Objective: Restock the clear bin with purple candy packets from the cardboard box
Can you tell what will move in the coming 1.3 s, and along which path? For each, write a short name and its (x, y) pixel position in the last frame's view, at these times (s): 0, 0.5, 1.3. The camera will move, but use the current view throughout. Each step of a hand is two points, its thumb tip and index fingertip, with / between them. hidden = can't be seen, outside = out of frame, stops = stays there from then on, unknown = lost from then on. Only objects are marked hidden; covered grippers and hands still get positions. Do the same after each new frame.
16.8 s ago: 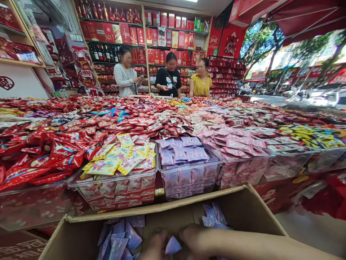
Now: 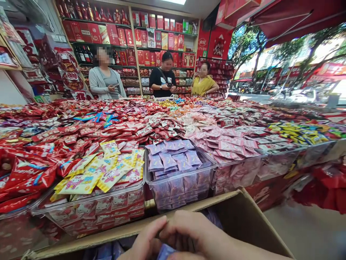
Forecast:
purple candy packet: (167, 253) (171, 251) (170, 161)
right hand: outside/(164, 249) (169, 235)/(176, 232) (181, 159)/(181, 156)

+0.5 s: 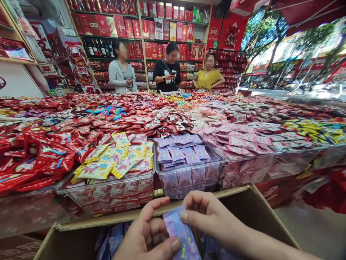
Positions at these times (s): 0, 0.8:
purple candy packet: (181, 233) (181, 151)
right hand: (179, 219)/(185, 218) (192, 149)/(191, 146)

